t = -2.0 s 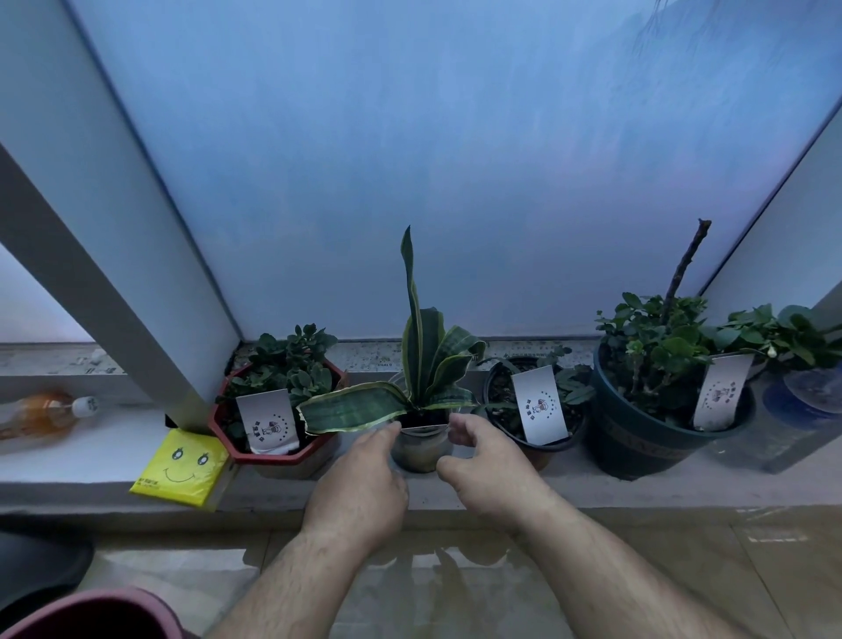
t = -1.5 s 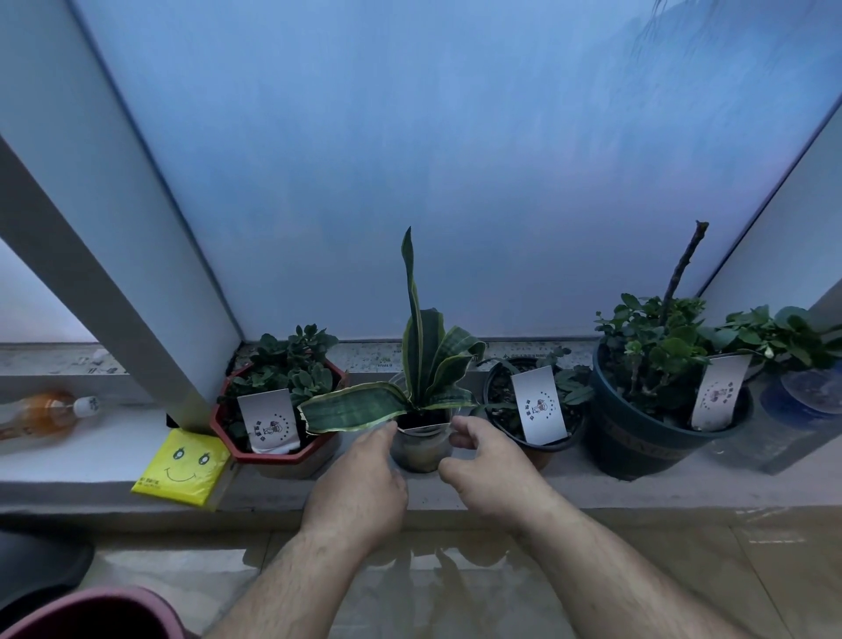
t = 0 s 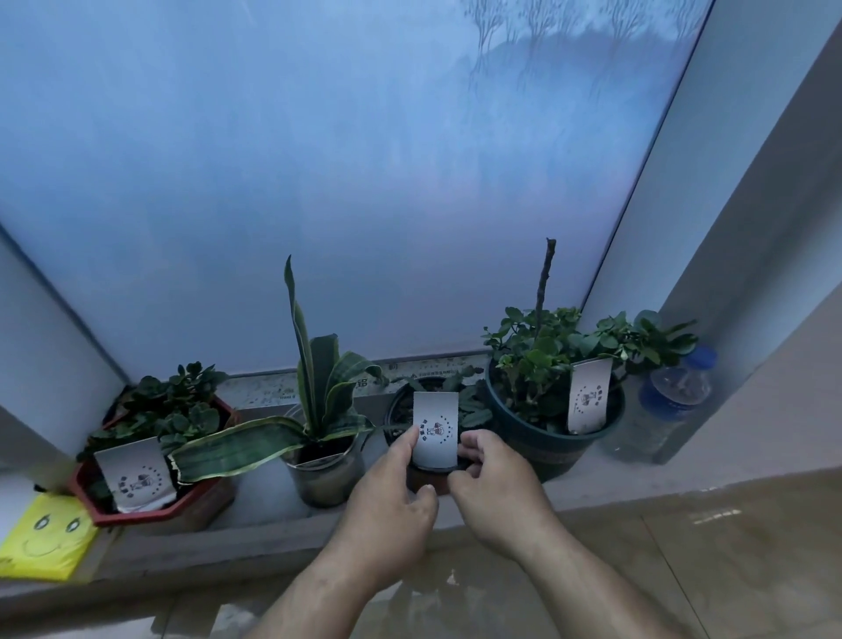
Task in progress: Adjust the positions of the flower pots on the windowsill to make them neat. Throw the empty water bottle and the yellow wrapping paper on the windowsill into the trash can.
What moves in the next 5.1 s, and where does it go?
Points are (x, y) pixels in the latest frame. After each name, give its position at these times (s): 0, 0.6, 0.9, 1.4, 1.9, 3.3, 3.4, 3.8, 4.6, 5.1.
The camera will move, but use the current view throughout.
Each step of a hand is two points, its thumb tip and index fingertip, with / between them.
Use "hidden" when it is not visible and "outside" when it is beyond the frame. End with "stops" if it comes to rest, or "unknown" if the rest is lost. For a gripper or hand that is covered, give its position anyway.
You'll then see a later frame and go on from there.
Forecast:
clear water bottle with blue cap: (664, 403) (664, 403) (664, 403) (664, 403) (664, 403) (664, 403) (664, 403) (664, 403) (664, 403) (645, 397)
small brown flower pot with black rim: (435, 440) (435, 440) (435, 440) (435, 442) (425, 439) (413, 442) stops
left hand: (430, 480)/(419, 413) (422, 480)/(415, 419) (419, 485)/(418, 425) (403, 492)/(424, 453) (404, 476)/(408, 446) (504, 461)/(506, 416) (546, 459)/(539, 403) (623, 440)/(676, 399) (605, 451)/(646, 406) (593, 451)/(598, 409)
right hand: (453, 477)/(446, 440) (453, 485)/(448, 437) (457, 476)/(452, 436) (474, 467)/(487, 477) (463, 457)/(459, 462) (639, 391)/(639, 372) (639, 397)/(639, 372) (625, 398)/(623, 376) (623, 398)/(618, 377) (684, 379)/(688, 339)

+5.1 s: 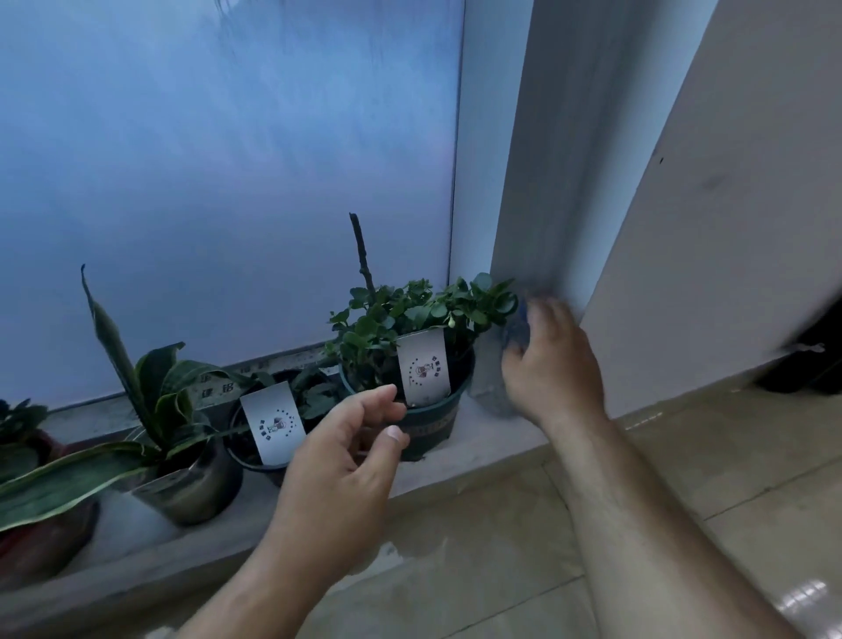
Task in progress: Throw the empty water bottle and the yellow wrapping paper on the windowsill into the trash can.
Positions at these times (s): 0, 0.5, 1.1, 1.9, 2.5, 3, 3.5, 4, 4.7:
clear water bottle with blue cap: (507, 356) (521, 374) outside outside outside stops
left hand: (397, 427)/(402, 384) (330, 410)/(336, 371) outside outside outside outside outside outside outside
right hand: (515, 336)/(520, 296) (513, 328)/(519, 305) outside outside outside outside outside outside outside

